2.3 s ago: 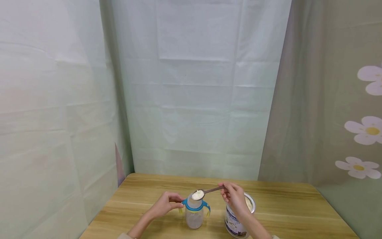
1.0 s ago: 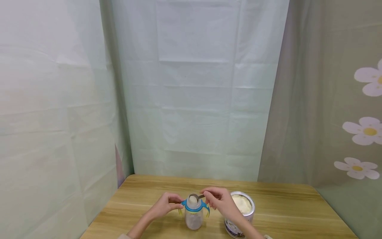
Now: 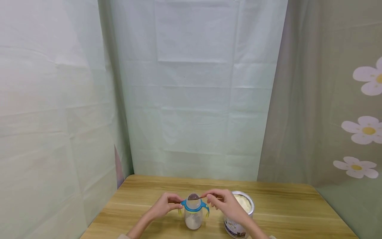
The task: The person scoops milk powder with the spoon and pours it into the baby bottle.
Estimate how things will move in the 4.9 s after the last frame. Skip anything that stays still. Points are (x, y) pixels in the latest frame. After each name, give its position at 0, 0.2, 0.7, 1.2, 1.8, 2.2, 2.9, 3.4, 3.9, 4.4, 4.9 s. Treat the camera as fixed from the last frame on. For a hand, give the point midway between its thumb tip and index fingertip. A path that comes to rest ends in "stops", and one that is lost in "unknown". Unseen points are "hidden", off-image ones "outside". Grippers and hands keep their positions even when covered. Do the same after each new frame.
metal spoon: (199, 198) (200, 198) (204, 195) (210, 191) (216, 188) (219, 187) (225, 189) (227, 190) (232, 190) (237, 190) (242, 191)
right hand: (198, 196) (201, 194) (207, 189) (215, 185) (222, 182) (226, 181) (232, 182) (235, 182) (239, 183) (245, 183) (249, 182)

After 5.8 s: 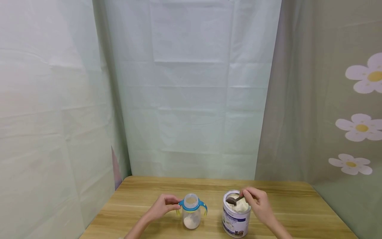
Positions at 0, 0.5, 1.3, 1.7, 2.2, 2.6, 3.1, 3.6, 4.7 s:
metal spoon: (238, 199) (239, 199) (245, 198) (247, 198) (245, 196) (244, 194) (243, 193) (241, 190) (235, 188)
right hand: (237, 195) (241, 189) (252, 195) (253, 196) (252, 194) (251, 192) (251, 190) (248, 187) (243, 185)

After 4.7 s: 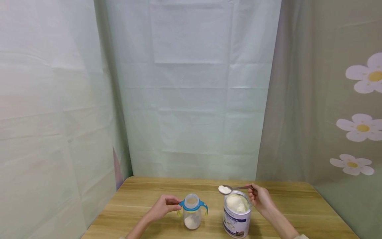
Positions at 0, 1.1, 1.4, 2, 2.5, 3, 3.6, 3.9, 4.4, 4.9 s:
metal spoon: (236, 188) (229, 187) (228, 187) (224, 187) (221, 188) (219, 189) (215, 190) (213, 191) (211, 192) (207, 192)
right hand: (244, 186) (237, 184) (236, 184) (232, 184) (229, 184) (226, 184) (222, 186) (220, 186) (217, 186) (214, 186)

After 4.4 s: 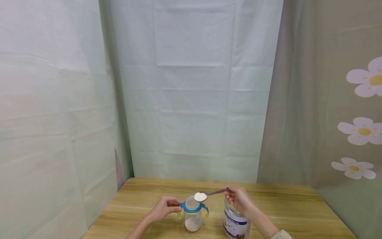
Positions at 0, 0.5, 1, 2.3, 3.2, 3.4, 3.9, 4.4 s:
metal spoon: (211, 193) (208, 193) (206, 193) (199, 198) (204, 193) (207, 192) (214, 191) (221, 190)
right hand: (218, 188) (214, 188) (210, 186) (192, 198) (204, 185) (209, 183) (219, 183) (228, 184)

